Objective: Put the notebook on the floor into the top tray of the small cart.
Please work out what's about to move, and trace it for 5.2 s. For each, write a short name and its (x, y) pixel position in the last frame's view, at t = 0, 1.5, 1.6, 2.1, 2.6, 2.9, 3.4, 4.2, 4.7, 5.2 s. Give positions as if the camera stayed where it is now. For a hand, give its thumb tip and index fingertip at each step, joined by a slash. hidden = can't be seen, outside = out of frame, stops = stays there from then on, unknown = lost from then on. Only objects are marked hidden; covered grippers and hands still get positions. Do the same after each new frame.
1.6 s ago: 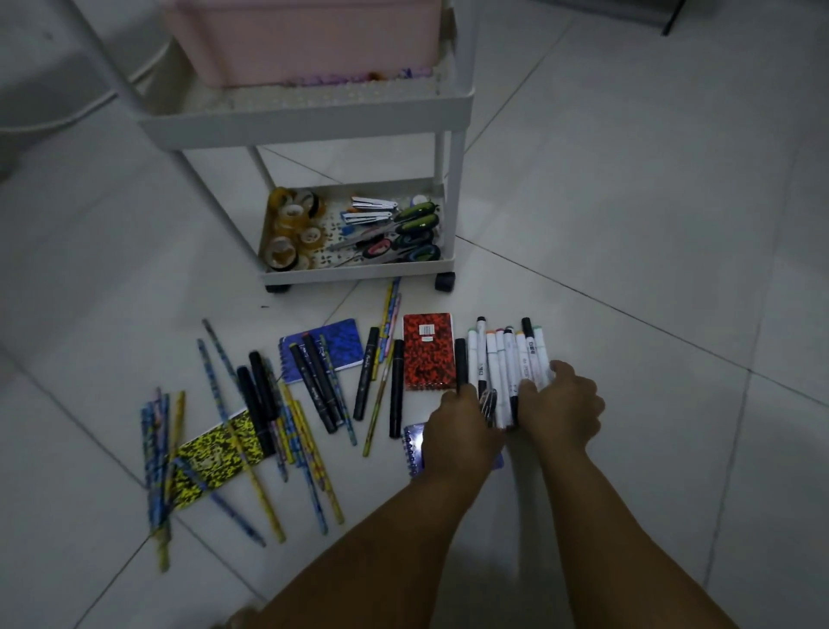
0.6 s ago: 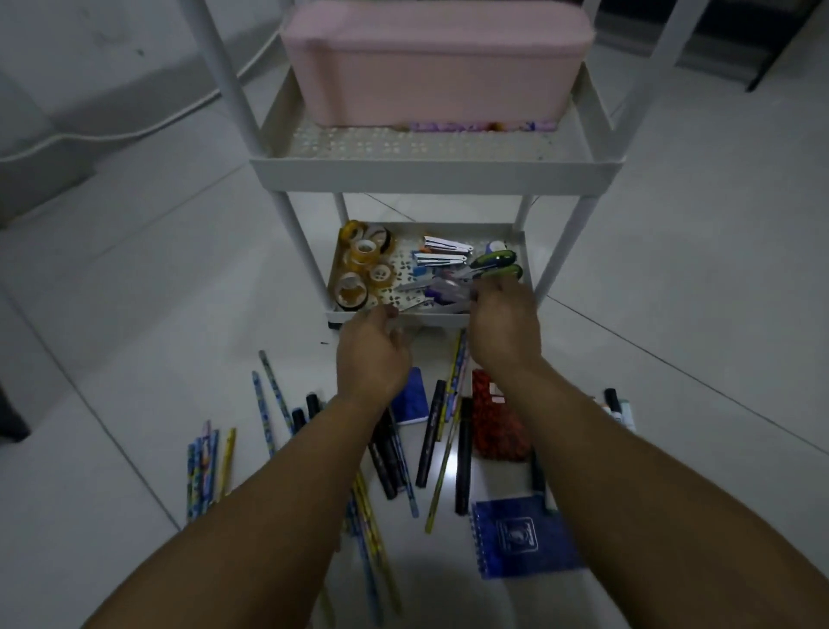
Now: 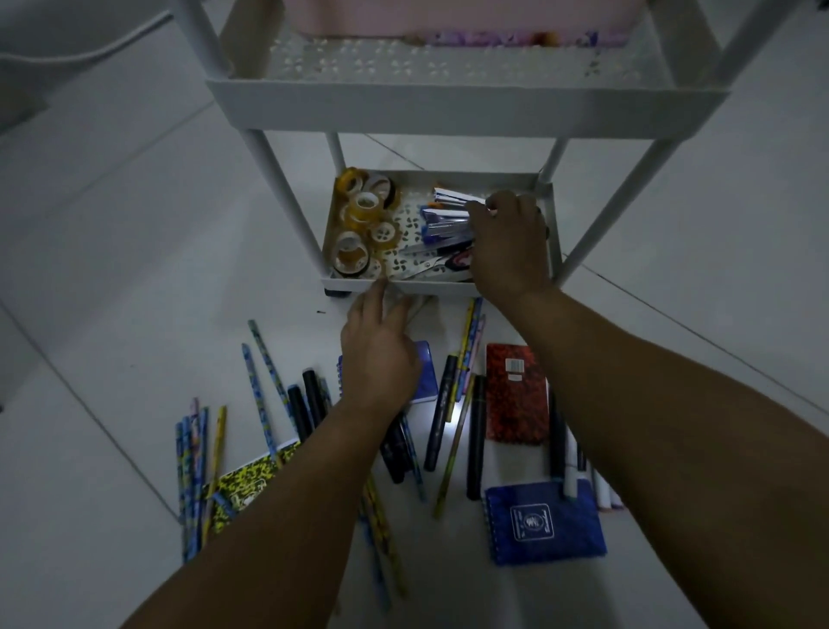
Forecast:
bunch of black markers: (307, 402) (326, 390) (319, 387) (375, 367) (380, 369) (377, 363) (376, 333) hidden outside outside
bunch of black markers: (475, 436) (476, 398) (477, 395) (487, 384) (485, 371) (480, 363) (519, 322) hidden hidden hidden
left hand: (398, 338)/(406, 300) (331, 433)/(313, 442) (321, 426)/(307, 435) (398, 400)/(365, 409) (398, 416)/(374, 410) (389, 402)/(379, 413) (398, 334)/(403, 353) unknown
right hand: (494, 248)/(482, 213) (470, 430)/(489, 429) (471, 430)/(485, 430) (487, 419)/(494, 414) (498, 408)/(495, 397) (493, 403)/(489, 388) (544, 348)/(528, 342) unknown

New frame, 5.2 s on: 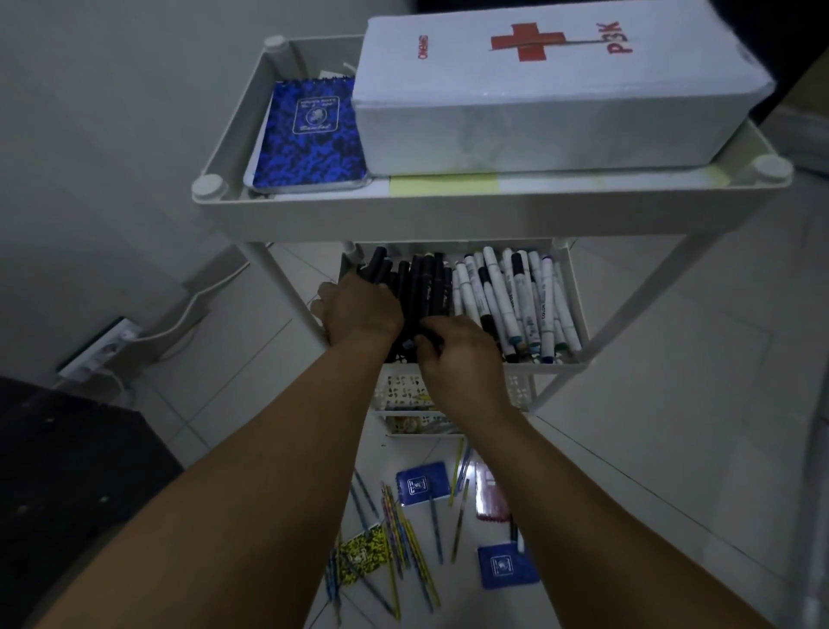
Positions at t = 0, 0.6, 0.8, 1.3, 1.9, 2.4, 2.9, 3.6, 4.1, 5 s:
bunch of black markers: (374, 271) (366, 277) (360, 304) stops
bunch of white markers: (528, 514) (528, 514) (528, 514) (528, 514) (528, 514) (528, 514) (530, 510) (539, 508) (536, 501) (516, 495)
bunch of white markers: (553, 526) (553, 526) (553, 526) (553, 526) (553, 526) (563, 515) (562, 510) (577, 517) (585, 518) (563, 508)
left hand: (376, 282)/(358, 287) (378, 289)/(383, 296) (400, 326)/(391, 300) (425, 528)/(429, 514) (483, 530)/(488, 525) (526, 527)/(523, 518) (534, 530)/(523, 506) (557, 523)/(522, 498) (547, 531)/(521, 505) (523, 511)/(515, 508)
right hand: (422, 336)/(420, 322) (429, 348)/(425, 337) (467, 366)/(462, 347) (545, 562)/(543, 547) (551, 534)/(551, 525) (558, 512)/(586, 511) (550, 514)/(570, 508) (567, 524)/(578, 523) (575, 523)/(581, 526) (552, 512)/(555, 515)

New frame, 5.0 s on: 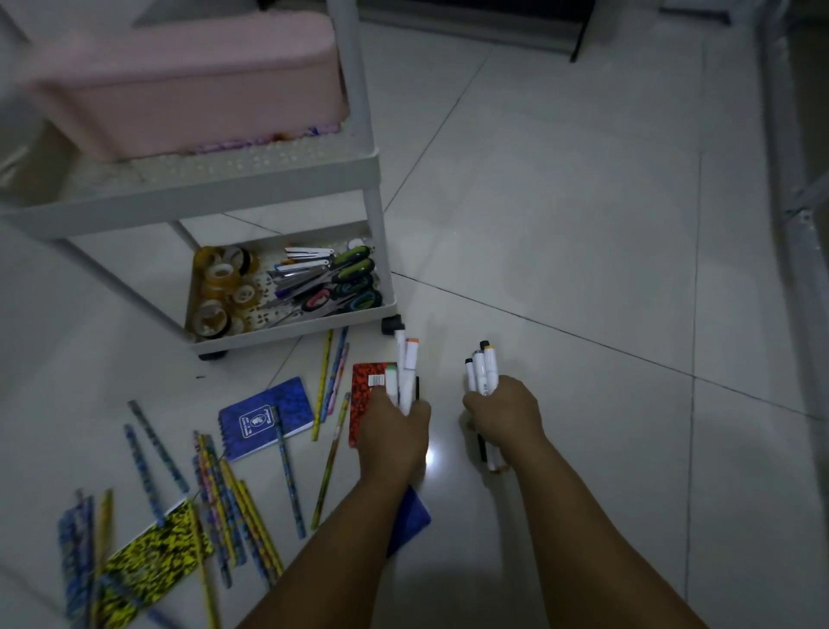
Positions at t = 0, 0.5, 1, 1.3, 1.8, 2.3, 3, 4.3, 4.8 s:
bunch of white markers: (405, 379) (330, 368) outside hidden outside outside outside stops
bunch of white markers: (483, 379) (403, 369) outside hidden outside outside outside stops
single black marker: (409, 400) (409, 400) (409, 400) (409, 400) (409, 400) (409, 400) (409, 400) (404, 412) (358, 373)
left hand: (420, 400)/(408, 400) (356, 385)/(350, 376) outside unknown
right hand: (472, 396)/(478, 402) (384, 396)/(388, 397) outside unknown

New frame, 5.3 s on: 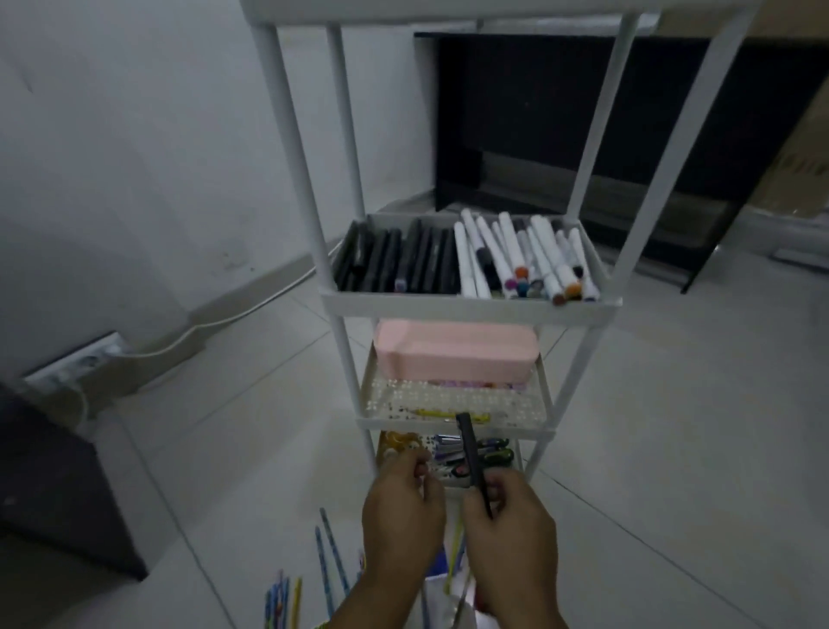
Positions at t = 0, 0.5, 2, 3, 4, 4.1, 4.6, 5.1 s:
single black marker: (474, 463) (435, 240) hidden hidden hidden hidden hidden hidden
left hand: (429, 469)/(432, 453) (384, 316)/(384, 265) outside outside outside outside outside outside
right hand: (470, 488)/(471, 480) (434, 248)/(445, 243) outside outside (353, 624)/outside (337, 625)/outside outside/(312, 628) (332, 619)/(340, 613)

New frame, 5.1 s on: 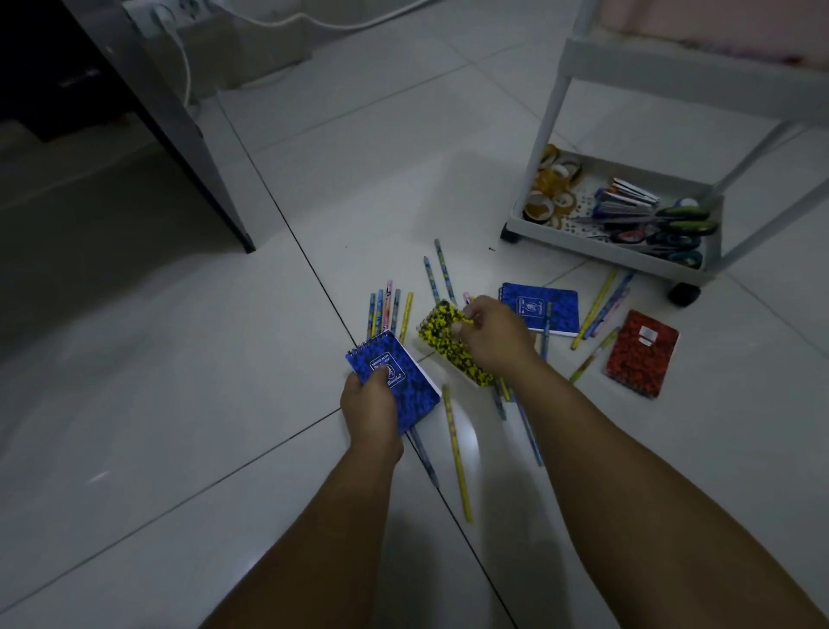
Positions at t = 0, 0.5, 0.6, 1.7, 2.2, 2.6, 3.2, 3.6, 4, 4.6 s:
blue spiral notebook: (394, 381) (445, 351) (461, 353) (469, 346) (457, 345) (437, 347) (432, 343) (435, 334) (437, 310) (477, 257)
yellow and black patterned notebook: (457, 344) (470, 335) (485, 339) (491, 339) (477, 337) (460, 342) (457, 340) (460, 334) (464, 311) (510, 270)
red patterned notebook: (642, 353) (642, 353) (642, 353) (628, 350) (614, 303) (524, 287) (531, 320) (546, 320) (551, 281) (611, 269)
blue spiral notebook: (540, 309) (540, 309) (540, 309) (540, 309) (540, 309) (540, 309) (529, 345) (535, 347) (528, 293) (581, 256)
left hand: (386, 371)/(386, 363) (458, 321)/(462, 320) (482, 333)/(480, 324) (487, 331)/(481, 326) (472, 329)/(467, 324) (456, 332)/(448, 325) (453, 330)/(448, 324) (457, 324)/(453, 318) (459, 303)/(455, 297) (510, 244)/(475, 255)
right hand: (452, 320)/(462, 319) (478, 305)/(478, 304) (496, 310)/(496, 312) (641, 347)/(663, 355) (634, 291)/(623, 275) (533, 272)/(525, 267) (522, 345)/(529, 297) (537, 321)/(536, 302) (546, 280)/(550, 272) (611, 253)/(621, 239)

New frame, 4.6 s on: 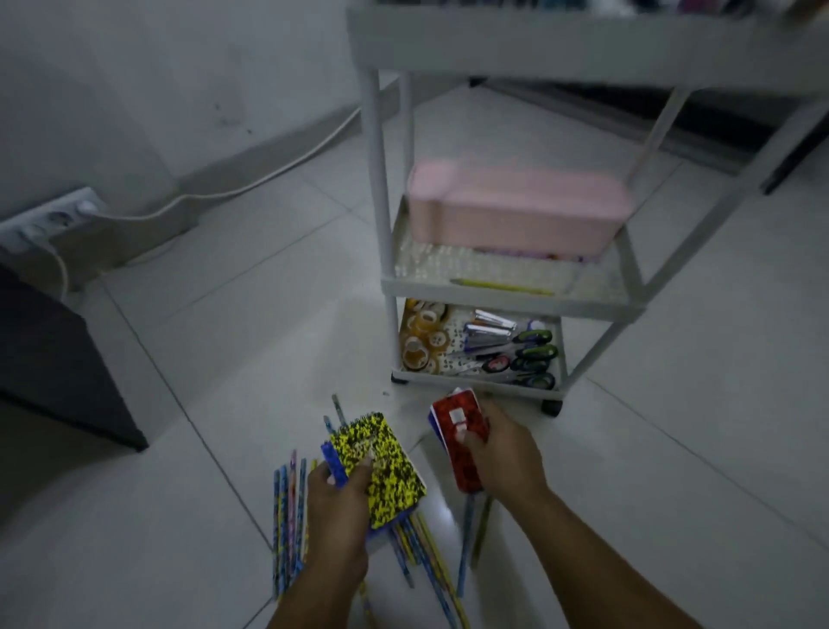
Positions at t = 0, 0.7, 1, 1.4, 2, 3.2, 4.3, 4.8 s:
blue spiral notebook: (440, 428) hidden hidden hidden hidden outside outside outside

